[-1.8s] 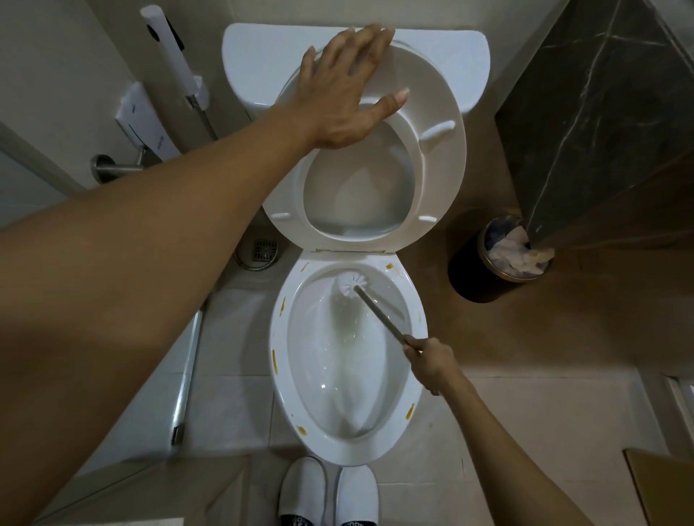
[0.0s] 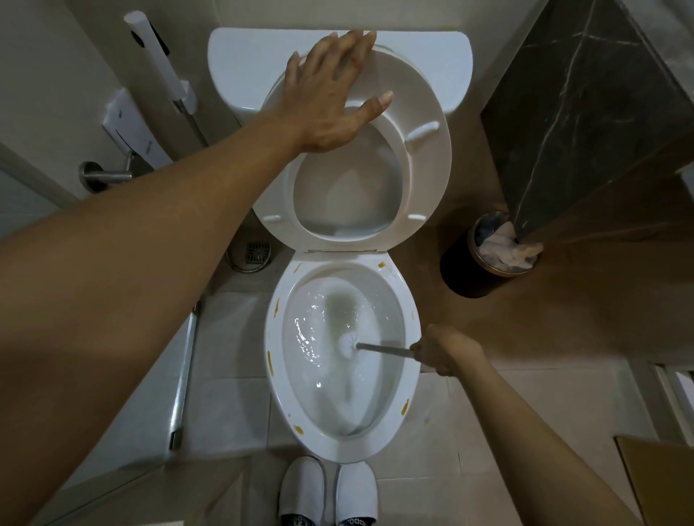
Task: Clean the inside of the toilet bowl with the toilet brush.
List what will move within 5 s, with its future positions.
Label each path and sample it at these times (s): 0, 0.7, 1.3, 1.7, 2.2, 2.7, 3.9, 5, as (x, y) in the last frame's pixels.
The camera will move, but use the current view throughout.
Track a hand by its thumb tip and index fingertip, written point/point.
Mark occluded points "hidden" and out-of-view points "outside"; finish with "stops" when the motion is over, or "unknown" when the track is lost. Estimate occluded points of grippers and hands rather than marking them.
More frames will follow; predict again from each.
white toilet brush with metal handle: (388, 350) (412, 337) (396, 334) (375, 317) (381, 324) (359, 317) (327, 302) (324, 295)
left hand: (380, 97)/(366, 32) (381, 97)/(366, 33) (382, 96)/(366, 33) (380, 96)/(366, 31) (382, 94)/(367, 32) (340, 88)/(327, 24) (238, 153)/(230, 120) (250, 147)/(241, 118)
right hand: (422, 349)/(424, 356) (445, 339)/(446, 346) (420, 344)/(424, 343) (401, 334)/(400, 335) (410, 341)/(405, 343) (376, 333)/(375, 346) (334, 315)/(341, 326) (330, 307)/(336, 316)

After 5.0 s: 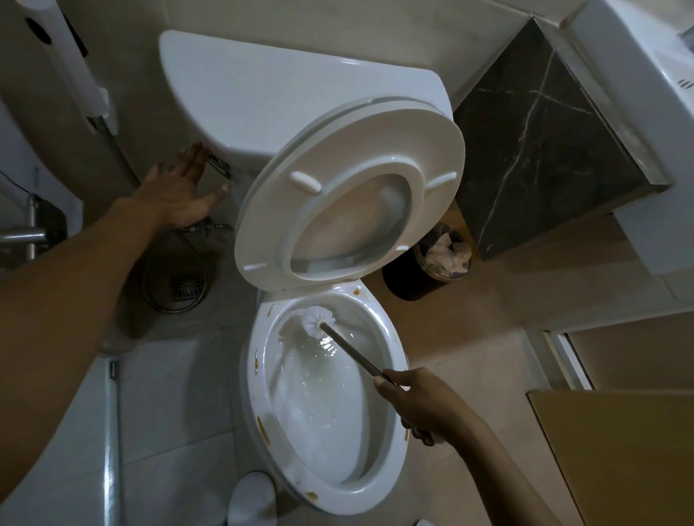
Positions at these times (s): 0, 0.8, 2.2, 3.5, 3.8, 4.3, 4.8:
white toilet brush with metal handle: (361, 360) (354, 370) (356, 377) (349, 397) (354, 401) (360, 398) (390, 412)
left hand: (226, 186)/(204, 147) (227, 186)/(206, 149) (230, 189)/(205, 149) (229, 190)/(204, 149) (231, 189)/(205, 149) (207, 200)/(183, 156) (213, 167)/(183, 119)
right hand: (379, 376)/(375, 379) (375, 384)/(371, 385) (376, 395)/(374, 398) (374, 414)/(372, 420) (378, 416)/(376, 420) (388, 416)/(386, 419) (423, 435)/(422, 448)

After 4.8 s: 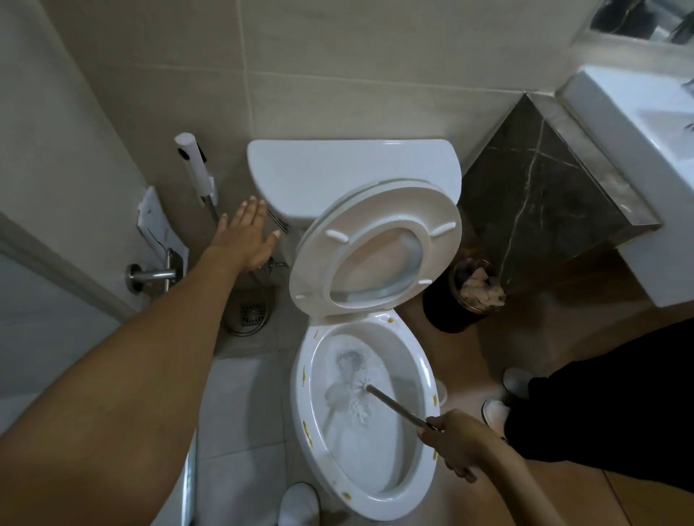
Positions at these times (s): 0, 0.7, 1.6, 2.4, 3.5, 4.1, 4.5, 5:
white toilet brush with metal handle: (399, 409) (451, 413) (526, 393) (471, 421) (458, 390) stops
left hand: (277, 228)/(260, 199) (448, 217)/(439, 175) (472, 243)/(474, 207) (474, 253)/(475, 217) (479, 253)/(478, 215) (481, 253)/(477, 215) (483, 252)/(477, 214) (490, 227)/(481, 189)
right hand: (423, 427)/(425, 441) (519, 430)/(507, 428) (607, 430)/(587, 409) (501, 437)/(500, 447) (492, 394)/(509, 375) (486, 387)/(511, 365) (490, 386)/(513, 366) (528, 327)/(537, 313)

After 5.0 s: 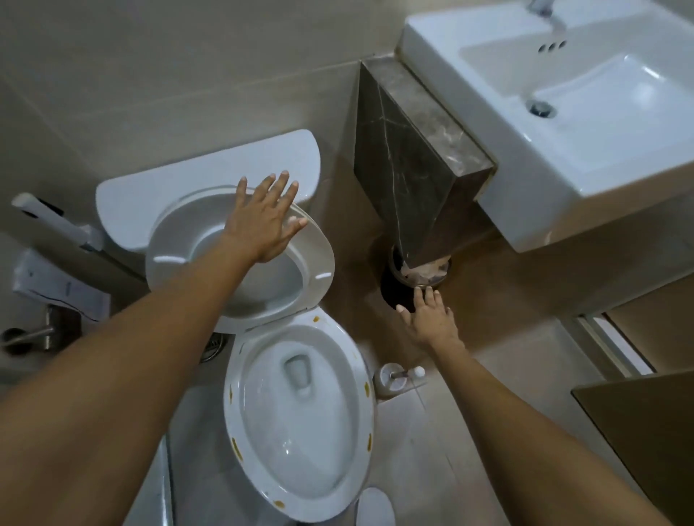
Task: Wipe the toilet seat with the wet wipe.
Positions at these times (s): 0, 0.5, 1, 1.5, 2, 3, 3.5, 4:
left hand: (306, 216)/(296, 178) (220, 241)/(188, 202) outside outside unknown
right hand: (401, 302)/(419, 284) (366, 254)/(382, 224) (185, 305)/(211, 251) outside outside outside outside outside

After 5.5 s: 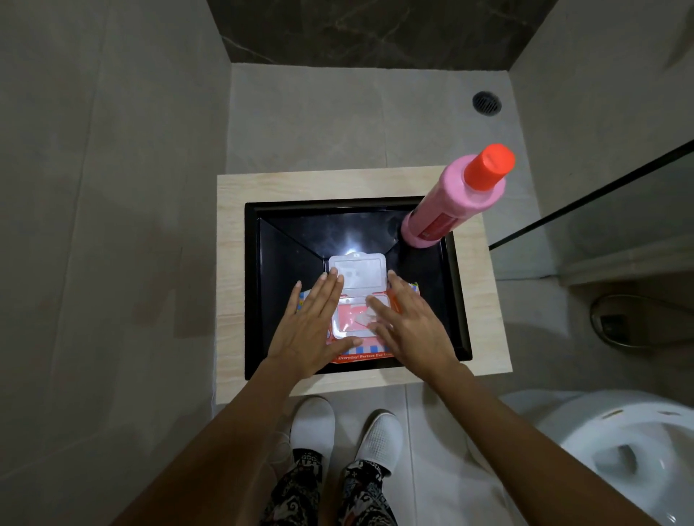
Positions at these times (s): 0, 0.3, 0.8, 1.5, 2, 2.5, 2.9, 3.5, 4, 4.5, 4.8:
colorful wet wipes pack with flip lid: (360, 320) (359, 321) (359, 320) (366, 320) (365, 321) (358, 319) (356, 317) (355, 315) (347, 310) stops
white wet wipe: hidden hidden (363, 316) (426, 267) (454, 279) (445, 284) (412, 316) (417, 319) (452, 331) (585, 447) outside
left hand: (361, 333)/(336, 279) (360, 331)/(337, 275) (364, 331)/(340, 280) (368, 329)/(345, 263) (380, 293)/(357, 242) (376, 359)/(358, 324) (369, 360)/(355, 324) (365, 363)/(346, 326) (373, 360)/(355, 315) (494, 384)/(450, 355) (562, 452)/(507, 414)
right hand: (374, 322)/(375, 302) (371, 330)/(373, 316) (372, 322)/(378, 314) (455, 279)/(455, 270) (470, 279)/(474, 273) (455, 285)/(460, 280) (404, 355)/(408, 326) (423, 371)/(426, 330) (473, 343)/(470, 326) (612, 469)/(605, 443) outside

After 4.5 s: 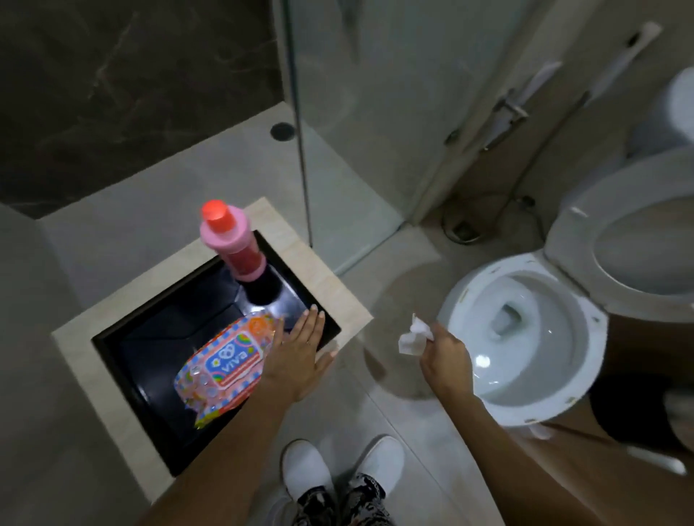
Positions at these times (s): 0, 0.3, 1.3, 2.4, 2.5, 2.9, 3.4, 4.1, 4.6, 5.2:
white wet wipe: (415, 337) (481, 370) (475, 407) (502, 411) (504, 410) (507, 412) (503, 410) (536, 411) (490, 408) (504, 411)
left hand: (332, 341)/(312, 340) (402, 351)/(376, 350) (463, 394)/(471, 374) (469, 393)/(479, 375) stops
right hand: (432, 339)/(425, 325) (508, 380)/(506, 354) (472, 430)/(479, 403) (497, 419)/(508, 404) (500, 420)/(511, 405) (502, 420)/(514, 406) (494, 420)/(507, 404) (530, 418)/(541, 403) (479, 418)/(493, 401) (495, 420)/(508, 404)

